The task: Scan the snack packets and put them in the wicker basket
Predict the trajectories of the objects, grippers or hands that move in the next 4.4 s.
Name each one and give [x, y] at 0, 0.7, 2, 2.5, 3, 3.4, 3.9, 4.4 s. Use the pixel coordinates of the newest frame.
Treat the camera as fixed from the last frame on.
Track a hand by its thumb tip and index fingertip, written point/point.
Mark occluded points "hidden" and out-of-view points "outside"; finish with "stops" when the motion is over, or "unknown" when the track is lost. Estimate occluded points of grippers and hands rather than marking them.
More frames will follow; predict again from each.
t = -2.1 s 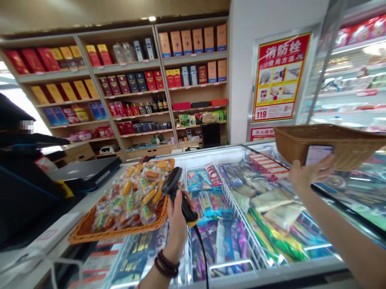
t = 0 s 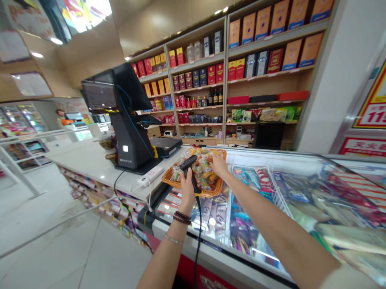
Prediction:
black and yellow barcode scanner: [189, 166] [192, 161] [249, 176] [259, 173] [253, 170] [216, 156] [195, 164] [212, 161]
clear-wrapped snack packet: [210, 158] [215, 156] [266, 178] [329, 185] [343, 183] hidden hidden hidden
clear-wrapped snack packet: hidden hidden hidden hidden hidden hidden [212, 163] [242, 162]
left hand: [191, 164]/[191, 173] [196, 157]/[197, 168] [257, 173]/[250, 186] [269, 172]/[260, 185] [261, 168]/[254, 180] [221, 153]/[218, 167] [196, 159]/[198, 172] [217, 157]/[214, 170]
right hand: [211, 163]/[209, 158] [214, 150]/[216, 154] [262, 175]/[263, 175] [323, 184]/[323, 183] [344, 190]/[336, 184] [239, 161]/[239, 154] [206, 168]/[210, 165] [232, 158]/[240, 162]

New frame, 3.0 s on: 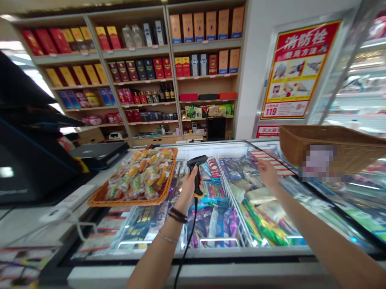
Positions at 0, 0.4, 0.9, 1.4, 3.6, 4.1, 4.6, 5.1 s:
black and yellow barcode scanner: [196, 166] [156, 160] [134, 173] [154, 165] [211, 173] [216, 168] [164, 162] [135, 172]
clear-wrapped snack packet: hidden hidden [162, 166] [190, 159] [227, 167] [276, 171] hidden hidden
left hand: [201, 163]/[199, 175] [159, 156]/[162, 171] [133, 168]/[141, 181] [159, 160]/[159, 175] [216, 173]/[211, 185] [223, 167]/[218, 178] [169, 158]/[169, 173] [139, 168]/[143, 180]
right hand: [257, 165]/[253, 162] [188, 158]/[188, 151] [156, 172]/[160, 168] [180, 157]/[189, 159] [224, 160]/[227, 168] [266, 164]/[275, 163] [192, 164]/[192, 160] [168, 164]/[170, 168]

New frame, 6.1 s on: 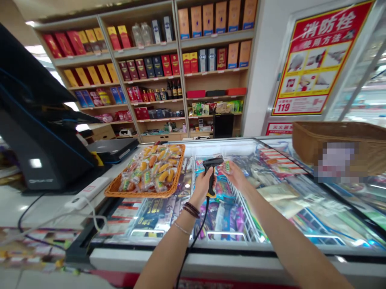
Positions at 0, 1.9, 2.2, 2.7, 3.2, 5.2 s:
black and yellow barcode scanner: [211, 166] [204, 158] [168, 154] [142, 165] [148, 161] [209, 166]
clear-wrapped snack packet: [226, 167] [281, 172] stops
clear-wrapped snack packet: hidden hidden hidden [169, 163] [180, 163] hidden
left hand: [216, 163]/[213, 176] [209, 154]/[206, 167] [172, 151]/[172, 165] [145, 159]/[145, 174] [152, 156]/[152, 171] [214, 167]/[209, 178]
right hand: [225, 158]/[226, 163] [272, 162]/[272, 157] [211, 155]/[209, 150] [171, 171]/[167, 168] [181, 165]/[180, 168] unknown

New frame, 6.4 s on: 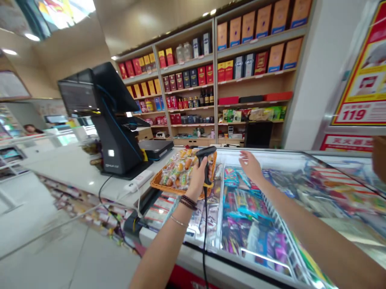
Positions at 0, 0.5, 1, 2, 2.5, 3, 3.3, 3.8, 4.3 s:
black and yellow barcode scanner: [204, 157] [178, 166] [193, 161] [251, 185] [250, 185] [260, 174] [271, 178] [209, 156] [183, 165]
clear-wrapped snack packet: hidden [200, 157] [228, 167] [267, 177] [267, 177] [309, 182] [335, 185] hidden hidden
left hand: [209, 153]/[207, 165] [182, 161]/[181, 174] [198, 160]/[196, 171] [258, 186]/[249, 196] [258, 187]/[249, 196] [270, 174]/[260, 185] [283, 177]/[273, 191] [215, 153]/[210, 165] [187, 160]/[185, 174]
right hand: [240, 159]/[237, 152] [200, 162]/[194, 160] [224, 165]/[225, 166] [259, 170]/[267, 176] [258, 170]/[268, 177] unknown

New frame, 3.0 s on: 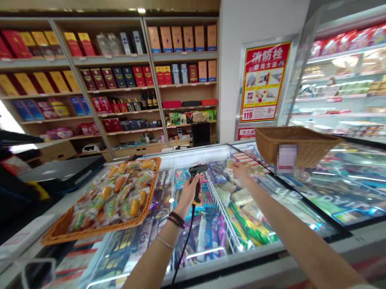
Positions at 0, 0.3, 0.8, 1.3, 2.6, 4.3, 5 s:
black and yellow barcode scanner: [197, 173] [204, 175] [141, 170] [107, 191] [189, 187] hidden [108, 193]
clear-wrapped snack packet: [231, 168] [244, 165] hidden hidden hidden hidden hidden
clear-wrapped snack packet: hidden hidden hidden [151, 173] hidden [238, 162] hidden
left hand: [203, 172]/[199, 184] [211, 172]/[208, 186] [146, 166]/[146, 180] [111, 184]/[114, 201] [193, 186]/[190, 198] unknown

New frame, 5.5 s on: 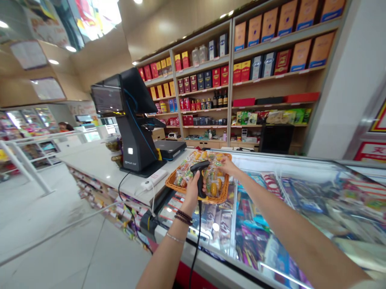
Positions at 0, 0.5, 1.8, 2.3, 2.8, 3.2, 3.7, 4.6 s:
black and yellow barcode scanner: [199, 170] [244, 178] [266, 191] [271, 186] [272, 179] [209, 159] [190, 171] [272, 188]
clear-wrapped snack packet: [238, 170] [264, 183] [282, 184] [326, 187] hidden hidden hidden hidden
clear-wrapped snack packet: hidden hidden hidden hidden hidden hidden [207, 166] [283, 189]
left hand: [201, 166]/[203, 180] [250, 179]/[243, 191] [274, 194]/[263, 203] [282, 187]/[271, 198] [282, 177]/[272, 190] [215, 157]/[210, 169] [196, 167]/[191, 178] [282, 188]/[270, 199]

